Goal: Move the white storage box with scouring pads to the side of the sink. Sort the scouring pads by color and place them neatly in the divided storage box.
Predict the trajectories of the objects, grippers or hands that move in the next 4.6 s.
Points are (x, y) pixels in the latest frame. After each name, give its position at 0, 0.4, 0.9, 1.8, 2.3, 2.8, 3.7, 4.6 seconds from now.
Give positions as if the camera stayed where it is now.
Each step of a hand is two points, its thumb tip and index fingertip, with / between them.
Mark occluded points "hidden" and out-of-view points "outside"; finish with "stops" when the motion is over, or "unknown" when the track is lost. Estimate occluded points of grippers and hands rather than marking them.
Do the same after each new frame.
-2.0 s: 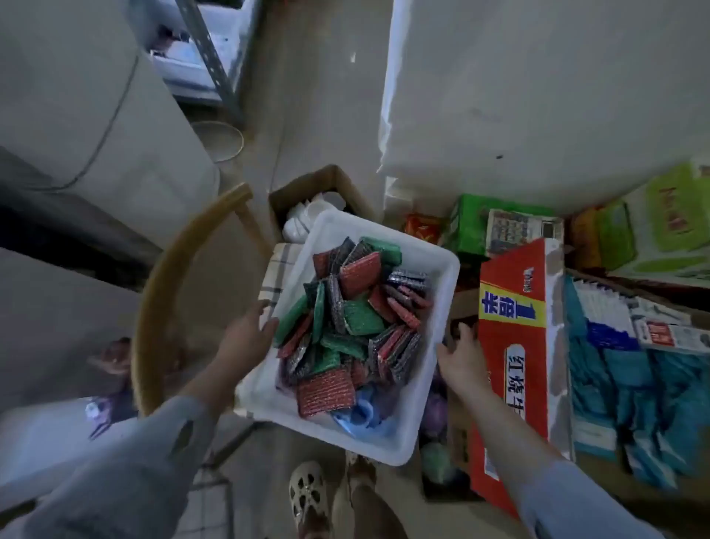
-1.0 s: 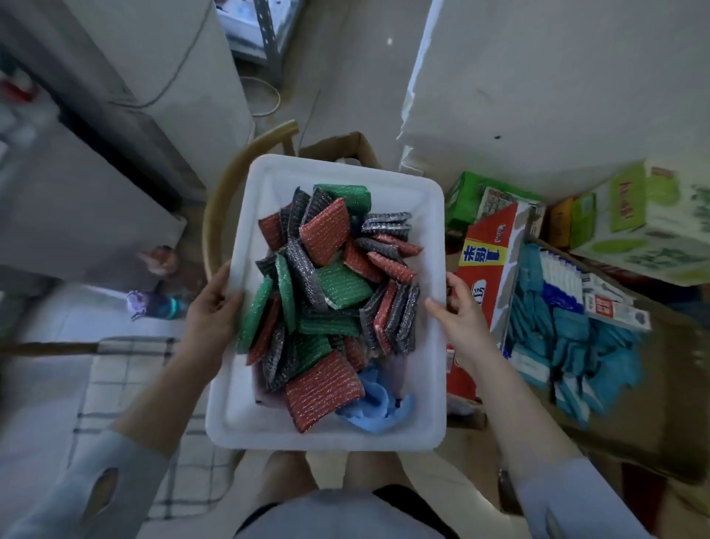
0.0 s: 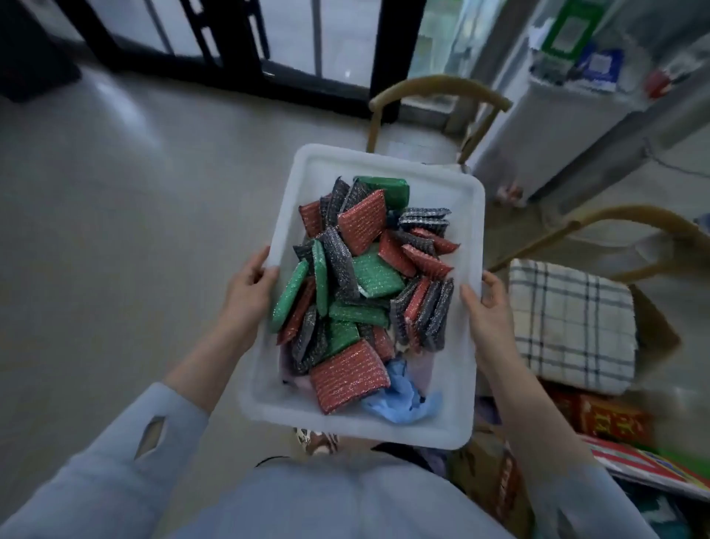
white plastic storage box: (368, 298) (247, 252) (123, 178) outside outside outside outside outside
green scouring pad: (288, 295) (288, 295) (288, 295) (288, 295) (288, 295) (288, 295) (288, 295) outside
left hand: (274, 265)/(268, 244) (139, 256)/(125, 241) (16, 218)/outside outside outside outside outside unknown
right hand: (462, 287)/(471, 274) (313, 193)/(325, 183) (159, 100)/(167, 96) outside outside outside outside outside

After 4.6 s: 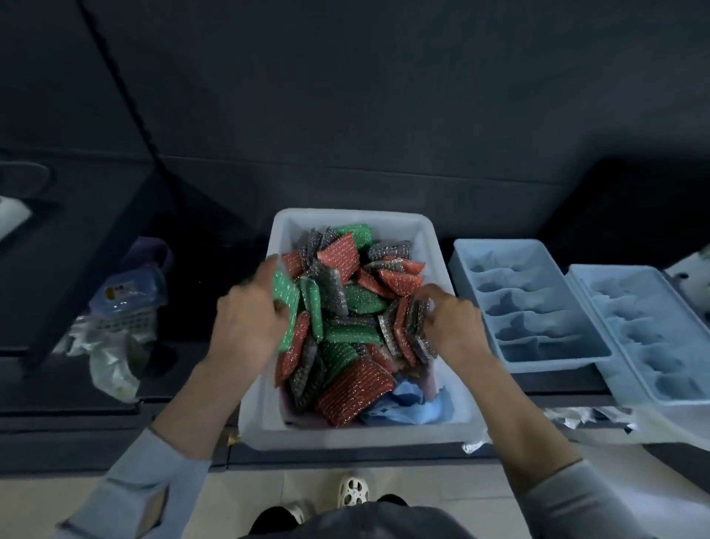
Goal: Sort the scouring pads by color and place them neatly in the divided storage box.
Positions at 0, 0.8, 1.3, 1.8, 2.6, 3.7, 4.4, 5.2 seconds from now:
gray scouring pad: hidden hidden (396, 310) (512, 267) (460, 255) hidden hidden hidden
gray scouring pad: hidden hidden hidden hidden hidden (506, 259) (476, 260) hidden
red scouring pad: hidden (359, 278) (312, 288) (409, 253) (440, 227) (474, 248) (434, 239) (456, 254)
green scouring pad: (285, 306) hidden hidden hidden (448, 264) hidden (446, 271) (467, 284)
left hand: (280, 299)/(276, 250) (375, 282)/(356, 263) (326, 303)/(299, 266) (426, 260)/(396, 236) (453, 231)/(425, 213) (487, 256)/(464, 230) (450, 238)/(418, 227) (467, 251)/(447, 240)
right hand: (438, 312)/(421, 287) (395, 285)/(387, 275) (384, 320)/(402, 313) (523, 279)/(543, 272) (478, 253)/(469, 244) (510, 261)/(505, 251) (492, 262)/(490, 252) (473, 240)/(471, 234)

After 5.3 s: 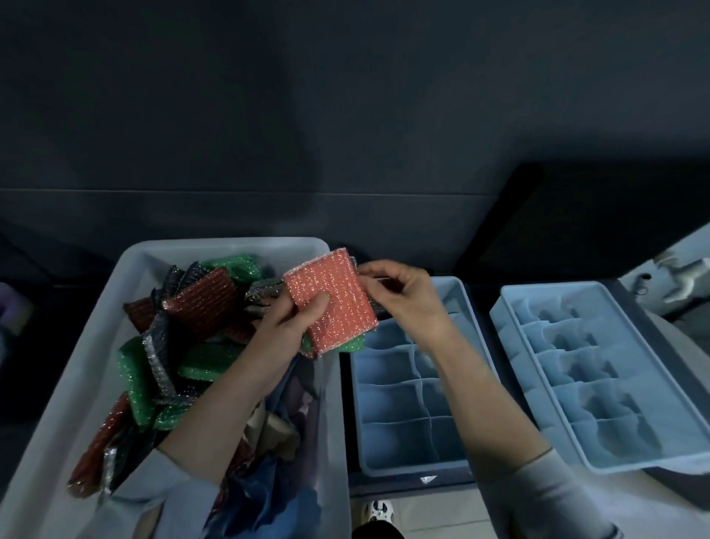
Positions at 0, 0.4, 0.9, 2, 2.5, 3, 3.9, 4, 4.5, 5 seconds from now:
red scouring pad: (331, 300) (378, 251) (407, 267) (305, 281) (329, 293) (379, 322) (364, 319) stops
green scouring pad: (342, 342) (335, 300) (336, 309) hidden hidden (300, 300) (399, 306) (383, 323) (367, 334) (371, 333)
left hand: (336, 293)/(331, 281) (315, 286)/(334, 280) (329, 315)/(328, 276) (300, 285)/(281, 270) (316, 291)/(306, 275) (293, 305)/(263, 262) (341, 342)/(331, 303) (341, 343)/(325, 303) (314, 340)/(306, 300) (179, 350)/(163, 314)
right hand: (359, 282)/(355, 276) (396, 279)/(394, 264) (392, 279)/(386, 281) (385, 310)/(378, 300) (346, 284)/(349, 295) (396, 327)/(387, 313) (410, 316)/(419, 298) (403, 331)/(402, 313) (368, 319)/(367, 297) (287, 332)/(271, 297)

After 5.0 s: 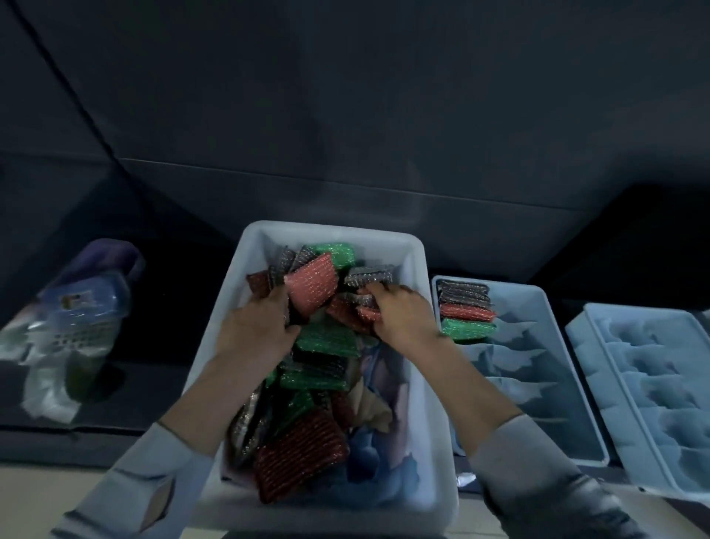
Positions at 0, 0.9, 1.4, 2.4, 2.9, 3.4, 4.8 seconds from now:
red scouring pad: (357, 313) (440, 319) (484, 346) (498, 351) stops
gray scouring pad: hidden (409, 278) (419, 281) (449, 304) (494, 309) (467, 328) hidden
red scouring pad: hidden (385, 291) (406, 299) (413, 291) (416, 287) (417, 296) (474, 309)
gray scouring pad: hidden hidden hidden hidden (408, 319) (410, 328) (425, 307)
green scouring pad: hidden (418, 357) (447, 327) (461, 361) (432, 317) (433, 325) (471, 350)
left hand: (300, 319)/(286, 286) (422, 297)/(399, 283) (436, 283)/(391, 251) (470, 314)/(449, 279) (405, 291)/(388, 255) (408, 302)/(390, 265) (463, 340)/(441, 272)
right hand: (384, 317)/(371, 284) (442, 307)/(453, 303) (495, 348)/(494, 342) (460, 301)/(460, 307) (505, 317)/(511, 304) (486, 334)/(481, 322) (479, 313)/(486, 296)

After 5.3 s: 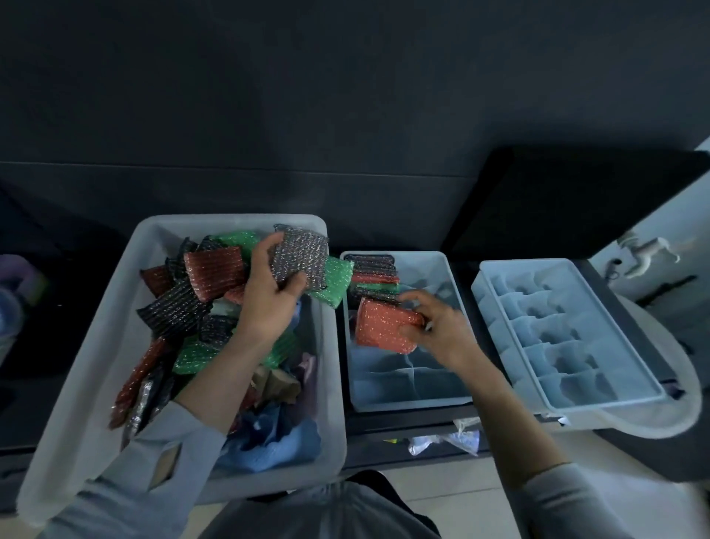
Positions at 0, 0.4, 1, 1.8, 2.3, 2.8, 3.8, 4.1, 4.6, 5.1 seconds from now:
red scouring pad: (387, 326) (368, 324) (371, 303) stops
gray scouring pad: (298, 259) (303, 263) (345, 264) (364, 325) hidden hidden (372, 308) stops
green scouring pad: (334, 280) (336, 286) (361, 307) (322, 292) (394, 328) (373, 321) (368, 338) (371, 322) stops
green scouring pad: hidden hidden hidden hidden (261, 336) (261, 336) (261, 336) (261, 336) (281, 277) (367, 338)
green scouring pad: hidden hidden hidden hidden (204, 354) (204, 354) (204, 354) (209, 338) (218, 309) (286, 292)
left hand: (305, 275)/(288, 230) (302, 277)/(276, 233) (337, 297)/(329, 261) (314, 294)/(304, 276) (348, 327)/(336, 289) (338, 335)/(322, 305) (275, 332)/(277, 299) (234, 372)/(251, 308) (189, 307)/(179, 274) (275, 298)/(262, 266)
right hand: (399, 332)/(398, 307) (392, 334)/(387, 324) (355, 268)/(353, 262) (371, 329)/(367, 310) (405, 325)/(401, 310) (395, 325)/(393, 313) (385, 348)/(374, 334) (354, 303)/(345, 283) (303, 270)/(297, 257) (378, 341)/(380, 327)

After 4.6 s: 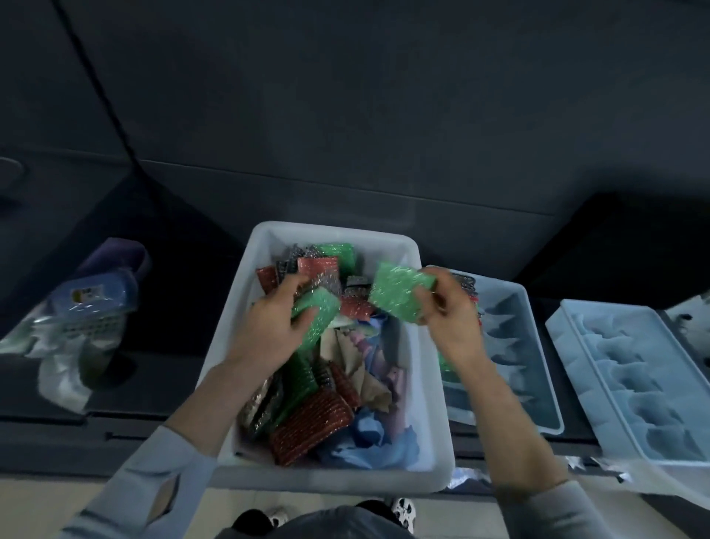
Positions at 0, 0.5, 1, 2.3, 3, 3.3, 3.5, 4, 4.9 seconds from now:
green scouring pad: (399, 291) (457, 359) (456, 354) (456, 354) (456, 354) (456, 354) (456, 354) (456, 354) hidden
gray scouring pad: hidden (400, 268) (454, 287) (446, 363) (455, 366) (455, 366) (455, 366) (455, 366) hidden
green scouring pad: (317, 312) (385, 305) (423, 324) (411, 316) (486, 372) (498, 371) (517, 374) (448, 382) hidden
bunch of red and gray scouring pads: hidden (327, 279) (327, 279) (327, 279) (327, 279) (327, 279) (327, 279) (327, 279) (301, 265)
gray scouring pad: (357, 287) (357, 287) (357, 287) (357, 287) (357, 287) (357, 287) (357, 287) (357, 287) (344, 279)
left hand: (315, 307)/(307, 277) (400, 310)/(384, 279) (440, 322)/(428, 299) (421, 316)/(414, 300) (436, 371)/(423, 315) (437, 392)/(450, 359) (448, 440)/(464, 426) (459, 435)/(469, 422) (314, 267)/(277, 236)
right hand: (417, 287)/(415, 275) (469, 363)/(473, 350) (463, 323)/(458, 325) (476, 371)/(457, 353) (505, 389)/(514, 397) (522, 387)/(534, 397) (540, 388)/(552, 396) (491, 387)/(476, 375) (365, 285)/(350, 267)

